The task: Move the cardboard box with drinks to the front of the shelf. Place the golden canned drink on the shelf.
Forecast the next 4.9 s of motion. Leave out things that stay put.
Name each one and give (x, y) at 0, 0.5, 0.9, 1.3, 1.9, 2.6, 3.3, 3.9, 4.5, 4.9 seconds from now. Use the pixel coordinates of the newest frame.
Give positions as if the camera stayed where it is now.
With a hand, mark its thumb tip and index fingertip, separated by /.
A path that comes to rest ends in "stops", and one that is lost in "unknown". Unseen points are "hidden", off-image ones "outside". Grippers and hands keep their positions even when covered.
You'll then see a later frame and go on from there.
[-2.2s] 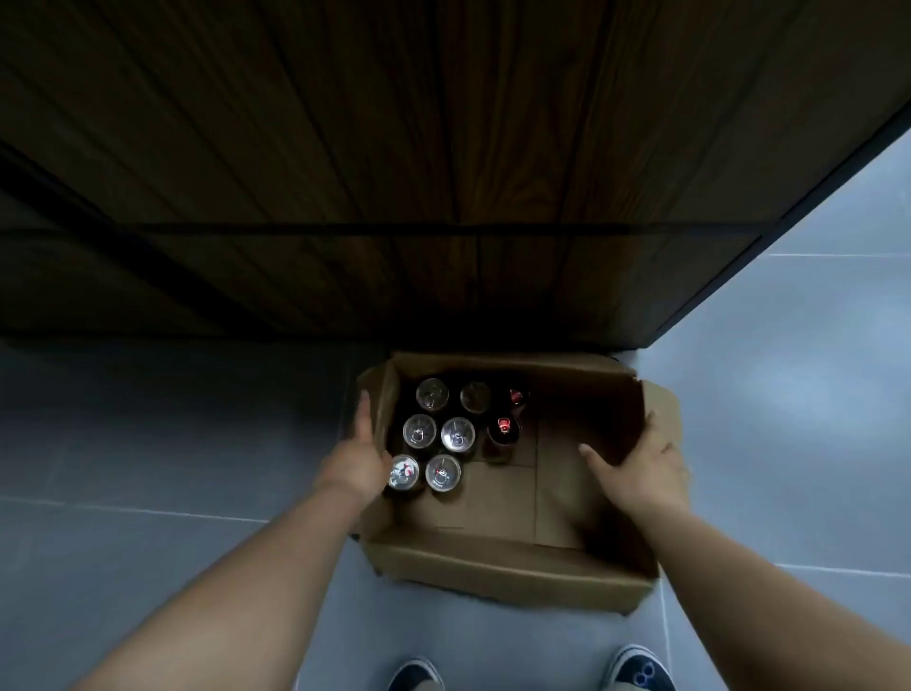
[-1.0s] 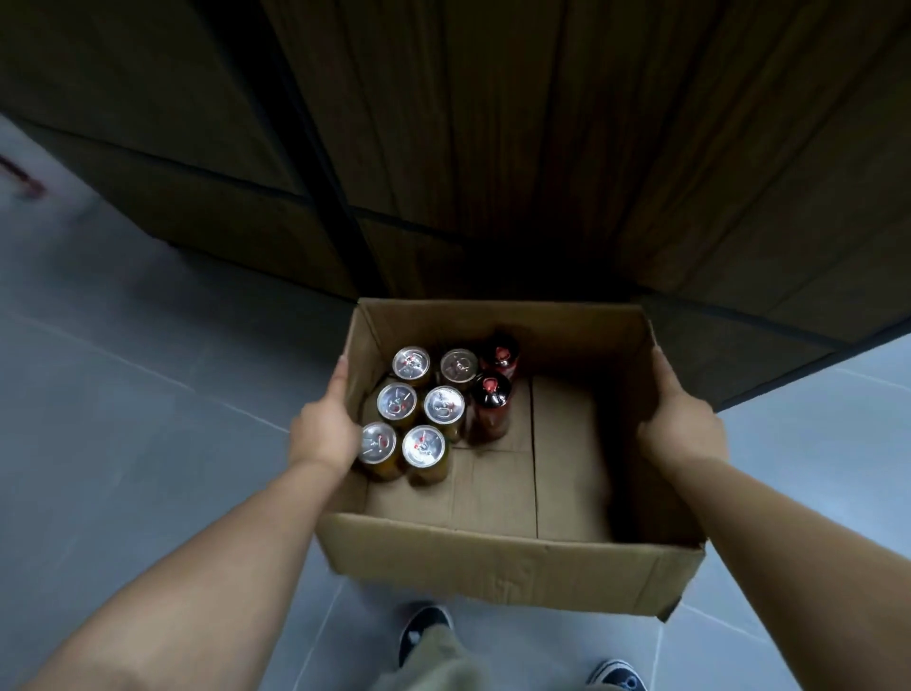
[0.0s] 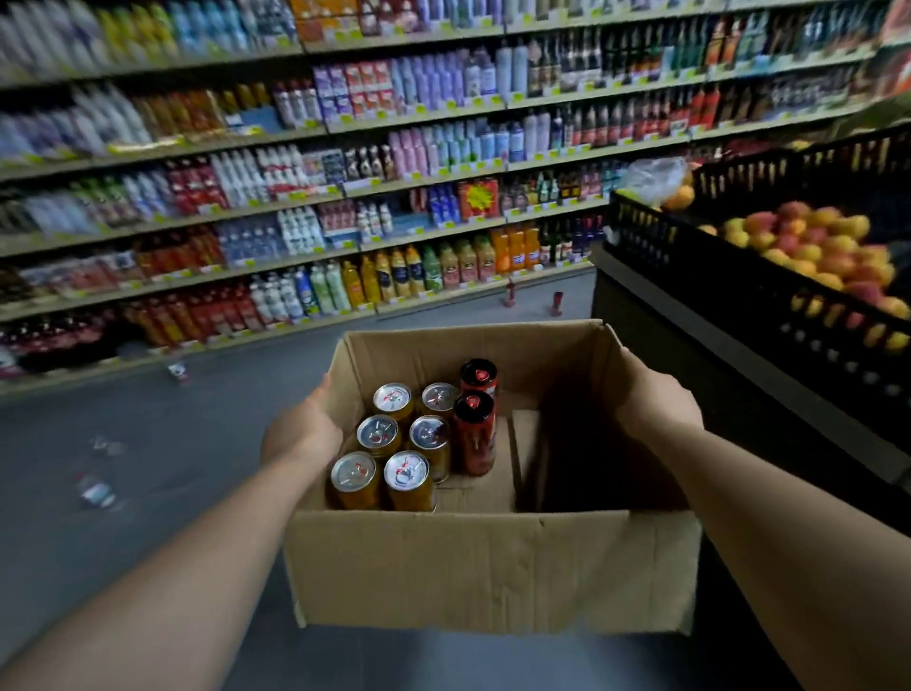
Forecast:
open cardboard box: (491, 477) (390, 330) (351, 270) (328, 238) (309, 246) (330, 304) (336, 328) stops
golden drink can: (356, 482) (356, 482) (356, 482) (356, 482) (356, 482) (356, 482) (356, 482) (317, 354) (309, 325) (280, 236)
golden drink can: (408, 482) (408, 482) (408, 482) (408, 482) (408, 482) (408, 482) (408, 482) (334, 349) (317, 318) (294, 234)
left hand: (318, 427)/(324, 368) (258, 324)/(256, 291) (256, 262)/(254, 246) (256, 233)/(254, 216) (261, 253)/(257, 240) (294, 310)/(289, 299) (303, 339)/(297, 327) (311, 350)/(309, 345) (312, 320)/(308, 317) (285, 234)/(278, 227)
right hand: (633, 391)/(621, 329) (470, 271)/(460, 252) (412, 229)/(402, 211) (380, 214)/(373, 197) (348, 234)/(346, 224) (358, 293)/(360, 285) (363, 319)/(364, 309) (323, 353)/(316, 346) (315, 320)/(316, 312) (291, 236)/(292, 226)

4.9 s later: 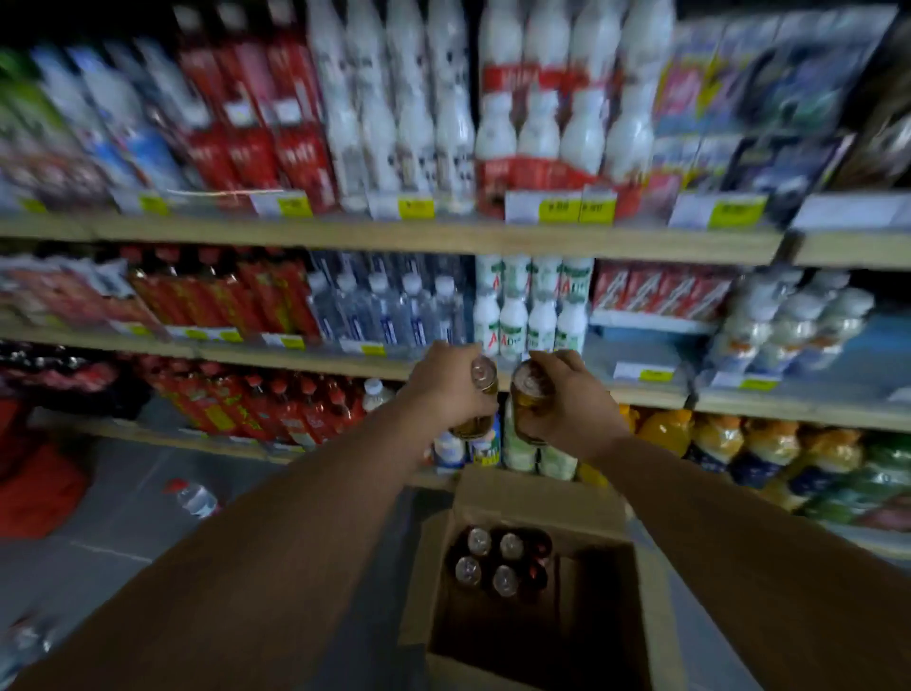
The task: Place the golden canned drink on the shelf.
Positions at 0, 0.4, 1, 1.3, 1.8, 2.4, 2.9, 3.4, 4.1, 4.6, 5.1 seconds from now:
golden drink can: (475, 396) outside outside outside outside outside stops
golden drink can: (532, 400) (557, 41) outside outside outside outside outside outside stops
golden drink can: (468, 573) (468, 573) (468, 573) (468, 573) (468, 573) (468, 573) (468, 573) (468, 573) (468, 573) (468, 573) (468, 553)
golden drink can: (505, 583) (505, 583) (505, 583) (505, 583) (505, 583) (505, 583) (505, 583) (505, 583) (505, 583) (505, 583) (510, 562)
left hand: (501, 400)/(477, 342) outside outside outside outside outside outside outside (435, 334)/(419, 342) (472, 553)/(470, 532) (475, 576)/(470, 543)
right hand: (520, 415)/(530, 350) outside outside outside outside outside outside outside (478, 341)/(490, 332) (476, 561)/(501, 530) (490, 571)/(496, 549)

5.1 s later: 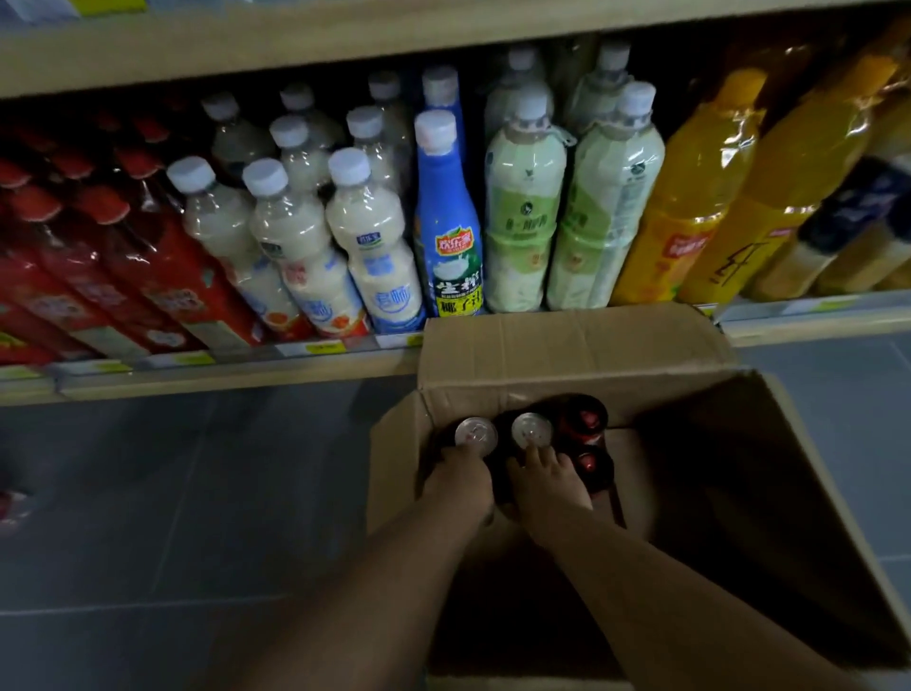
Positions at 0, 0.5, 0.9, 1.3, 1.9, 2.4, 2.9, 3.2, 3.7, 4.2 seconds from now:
golden drink can: (466, 434) (471, 382) (476, 326) hidden hidden hidden hidden hidden hidden hidden
golden drink can: (547, 429) (562, 376) (577, 319) hidden hidden hidden hidden hidden hidden hidden
left hand: (485, 499)/(463, 449) (474, 466)/(468, 442) (489, 312)/(477, 295) unknown
right hand: (509, 485)/(509, 447) (521, 498)/(515, 455) (562, 360)/(569, 236) unknown

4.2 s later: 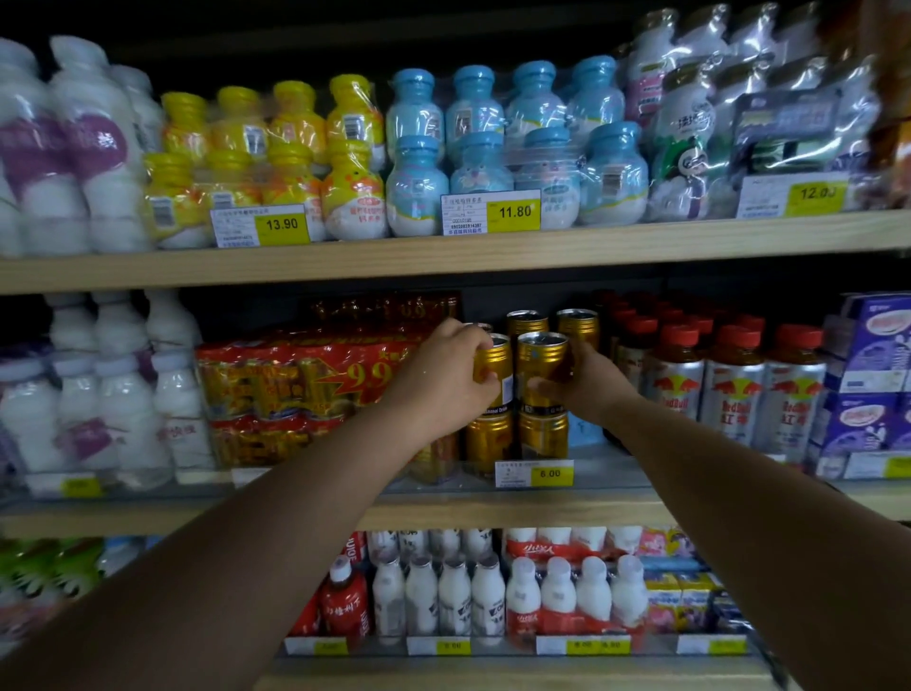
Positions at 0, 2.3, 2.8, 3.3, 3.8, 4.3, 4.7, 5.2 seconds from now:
golden drink can: hidden outside outside (607, 674) (557, 539) (498, 457) (533, 424) (605, 391)
golden drink can: hidden outside outside (682, 660) (646, 456) (605, 418) (599, 436) (605, 449)
left hand: (500, 368)/(495, 333) outside outside (631, 673)/(593, 618) (593, 511)/(551, 458) (528, 436)/(501, 386) (561, 404)/(529, 364) (637, 365)/(598, 335)
right hand: (523, 386)/(549, 343) outside outside (671, 647)/(656, 584) (624, 455)/(623, 401) (589, 408)/(594, 392) (577, 429)/(589, 408) (592, 408)/(594, 362)

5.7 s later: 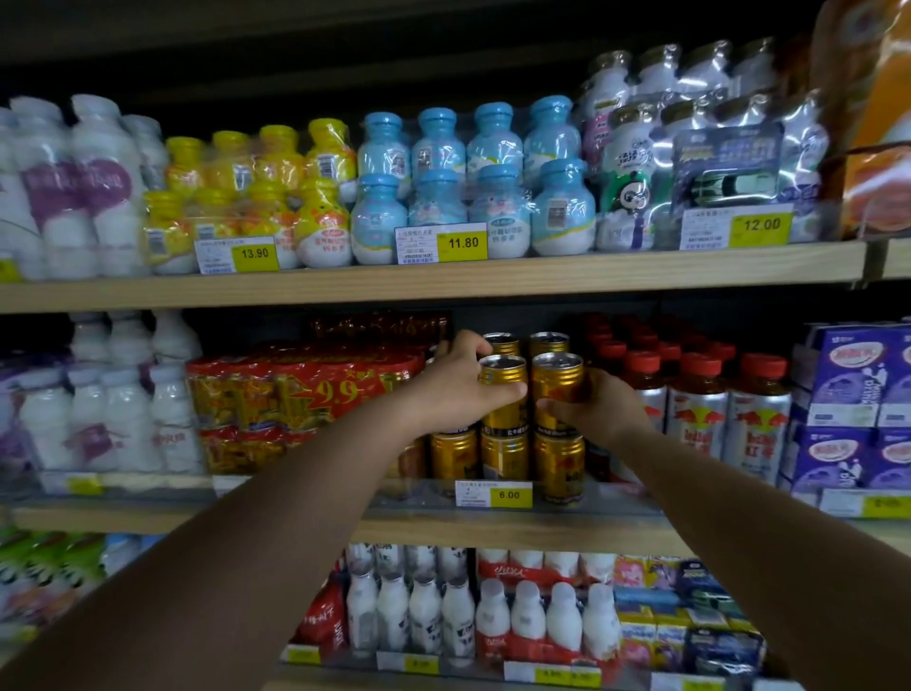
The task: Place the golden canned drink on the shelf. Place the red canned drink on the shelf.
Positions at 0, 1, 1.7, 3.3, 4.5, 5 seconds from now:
golden drink can: (559, 393) (559, 419) hidden hidden hidden hidden
left hand: (526, 381)/(492, 345) (526, 654)/(521, 662) outside outside outside outside
right hand: (539, 402)/(558, 381) outside outside outside outside outside

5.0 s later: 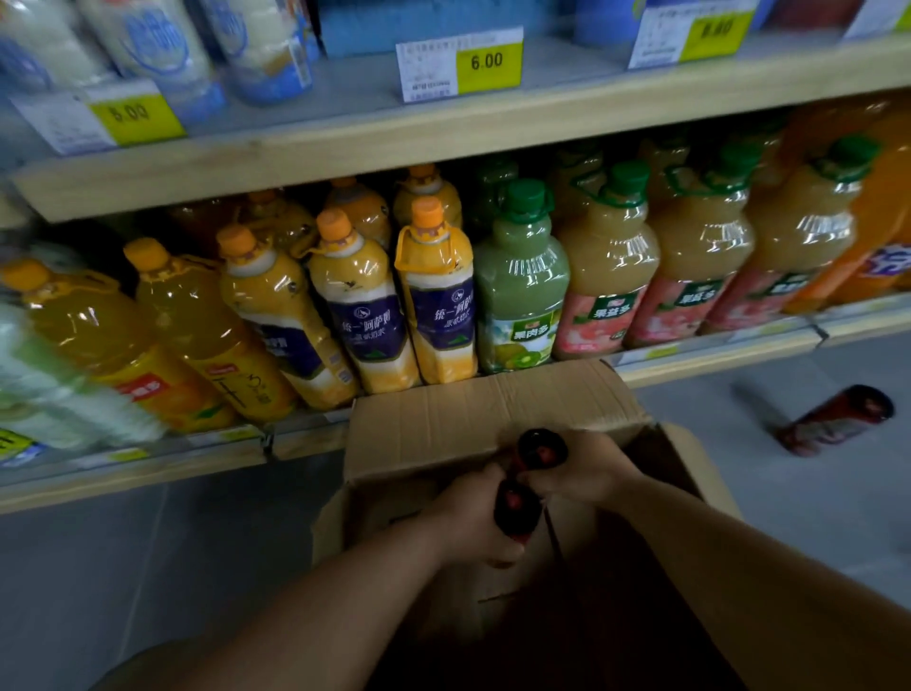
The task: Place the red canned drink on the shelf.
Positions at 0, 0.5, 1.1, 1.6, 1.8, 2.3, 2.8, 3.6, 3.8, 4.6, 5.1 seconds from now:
tall red drink can: (514, 519) (365, 222) outside outside outside outside outside outside outside outside hidden
tall red drink can: (539, 456) (533, 203) outside outside outside outside outside outside outside outside hidden
left hand: (528, 546)/(515, 490) (446, 268)/(421, 194) outside outside outside outside outside outside outside (824, 159)/(827, 144) outside/(901, 341)
right hand: (518, 482)/(530, 457) (523, 263)/(547, 186) outside outside outside outside outside outside outside outside outside

